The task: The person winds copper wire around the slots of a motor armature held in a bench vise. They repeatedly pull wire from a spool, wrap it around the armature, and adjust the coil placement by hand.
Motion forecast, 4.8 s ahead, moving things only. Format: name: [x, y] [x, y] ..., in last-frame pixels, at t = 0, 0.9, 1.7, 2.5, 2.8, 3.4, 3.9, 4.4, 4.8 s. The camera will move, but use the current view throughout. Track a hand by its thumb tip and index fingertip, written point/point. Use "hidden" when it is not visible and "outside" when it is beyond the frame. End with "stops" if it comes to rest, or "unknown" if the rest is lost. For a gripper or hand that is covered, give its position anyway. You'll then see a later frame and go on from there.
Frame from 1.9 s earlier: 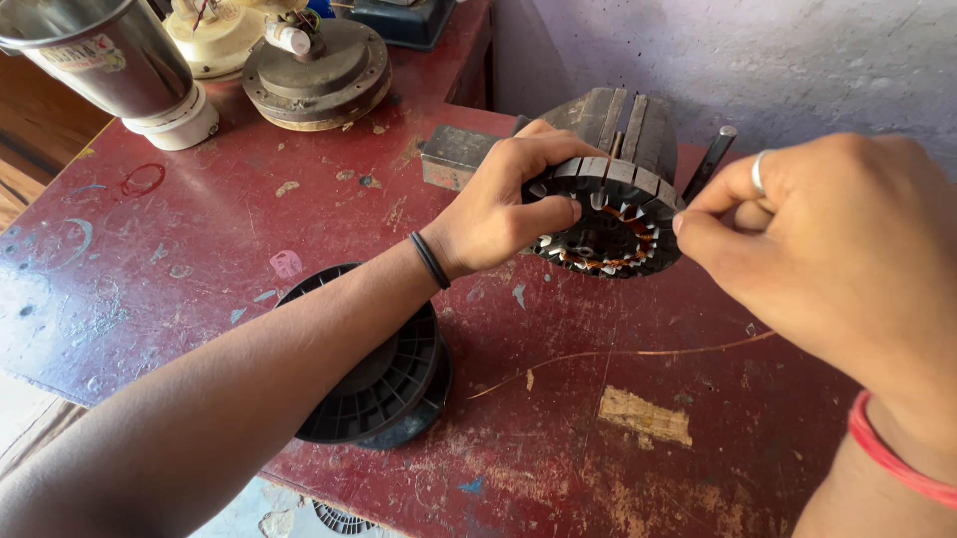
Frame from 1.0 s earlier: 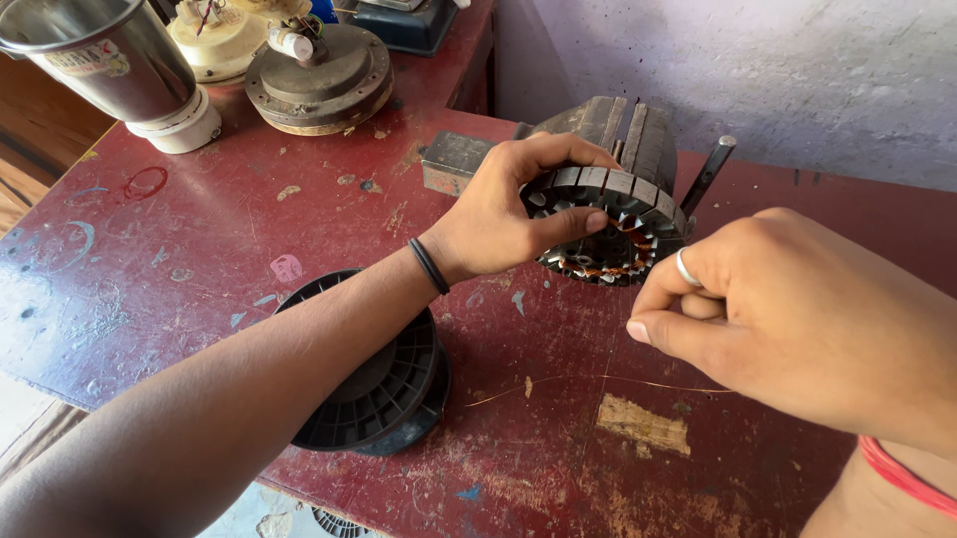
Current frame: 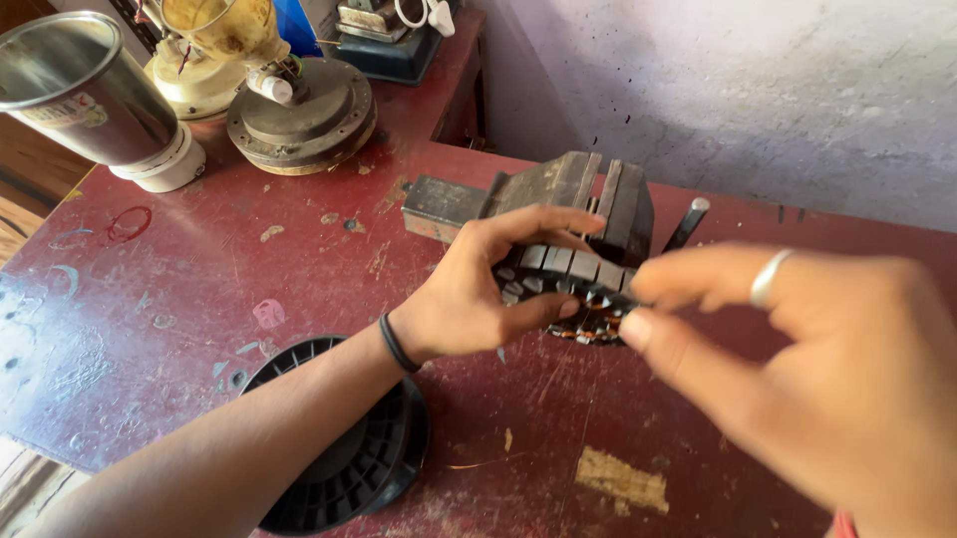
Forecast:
thin copper wire: [616, 317] [591, 311] [588, 350] [624, 263] [618, 263] [642, 305] [612, 325] [611, 346] [597, 376]
left hand: [567, 313]/[598, 228] [539, 311]/[578, 255] [544, 330]/[621, 322] [575, 311]/[605, 259] [582, 305]/[602, 238] [572, 291]/[607, 257] [565, 285]/[605, 254] [560, 287]/[599, 251] [592, 305]/[619, 243]
right hand: [633, 338]/[639, 292] [603, 314]/[618, 264] [589, 353]/[589, 347] [641, 255]/[636, 241] [637, 247]/[639, 237] [651, 310]/[650, 312] [619, 319]/[617, 327] [621, 346]/[614, 363] [603, 380]/[599, 397]

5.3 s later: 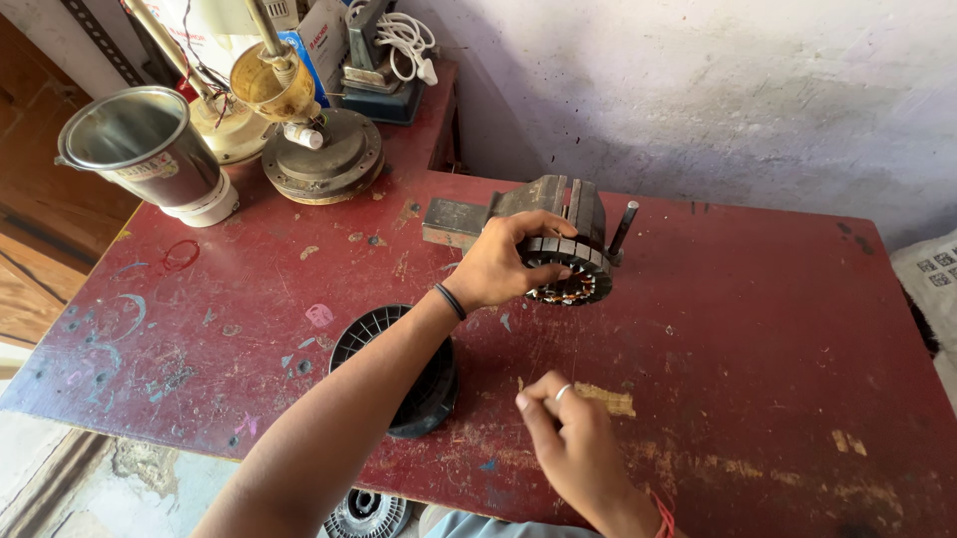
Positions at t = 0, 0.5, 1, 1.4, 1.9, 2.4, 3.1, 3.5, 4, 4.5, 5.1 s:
thin copper wire: [522, 389] [528, 330] [545, 295] [556, 321] [594, 248] [566, 228] [601, 254] [592, 289] [582, 321] [563, 345] [551, 313]
left hand: [564, 278]/[573, 235] [523, 260]/[562, 225] [521, 268]/[563, 249] [560, 297]/[572, 283] [560, 280]/[553, 272] [565, 279]/[556, 245] [554, 270]/[569, 242] [549, 266]/[572, 241] [546, 270]/[567, 244] [568, 280]/[567, 246] [556, 275]/[574, 236]
right hand: [521, 398]/[523, 414] [547, 370]/[554, 323] [558, 281]/[549, 293] [568, 328]/[556, 327] [602, 244]/[598, 239] [572, 222]/[571, 221] [608, 257]/[605, 252] [597, 293]/[592, 291] [589, 324]/[583, 331] [566, 350]/[561, 361] [507, 421]/[513, 399]

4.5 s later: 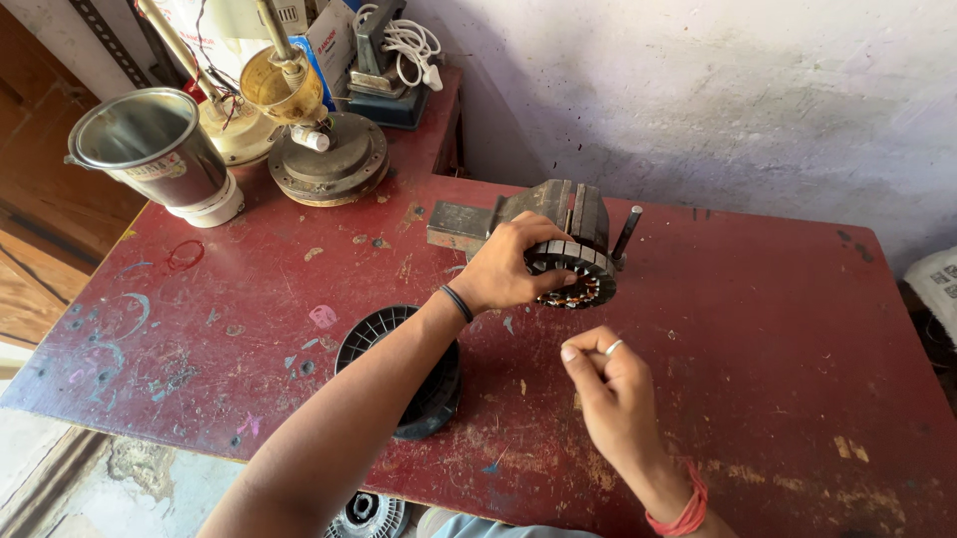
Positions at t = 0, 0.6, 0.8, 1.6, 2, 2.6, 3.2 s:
thin copper wire: [565, 347] [554, 314] [542, 350] [567, 346] [582, 346] [594, 254] [598, 288]
left hand: [571, 282]/[570, 248] [558, 277]/[577, 238] [553, 278]/[573, 237] [549, 299]/[575, 289] [571, 293]/[569, 281] [563, 272]/[577, 237] [554, 266]/[584, 241]
right hand: [568, 351]/[564, 363] [510, 422]/[515, 401] [545, 366]/[551, 339] [570, 347]/[564, 341] [591, 349]/[583, 344] [599, 256]/[604, 248] [603, 292]/[598, 287]

